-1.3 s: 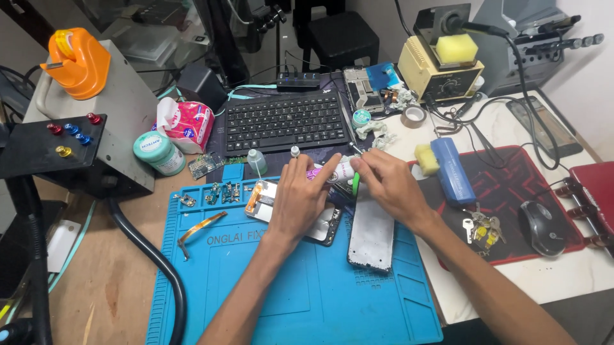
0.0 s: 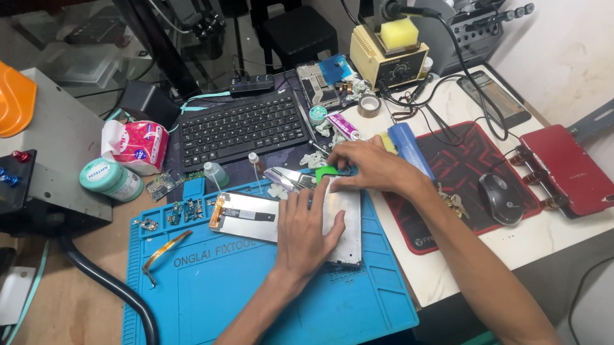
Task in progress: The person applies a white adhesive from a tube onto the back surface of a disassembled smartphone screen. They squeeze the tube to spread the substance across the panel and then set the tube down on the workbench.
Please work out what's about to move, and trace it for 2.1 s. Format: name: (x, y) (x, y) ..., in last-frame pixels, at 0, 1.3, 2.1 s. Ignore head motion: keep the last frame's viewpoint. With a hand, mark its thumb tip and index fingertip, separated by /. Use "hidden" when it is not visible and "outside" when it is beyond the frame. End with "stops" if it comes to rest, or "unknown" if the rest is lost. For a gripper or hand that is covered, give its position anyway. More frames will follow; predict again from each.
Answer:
smartphone panel with white back and black rim: (344, 226) (270, 160) (176, 245)
left hand: (341, 211)/(327, 178) (202, 179)/(242, 152) (153, 221)/(183, 207)
right hand: (328, 189)/(331, 166) (305, 168)/(294, 140) (235, 198)/(234, 205)

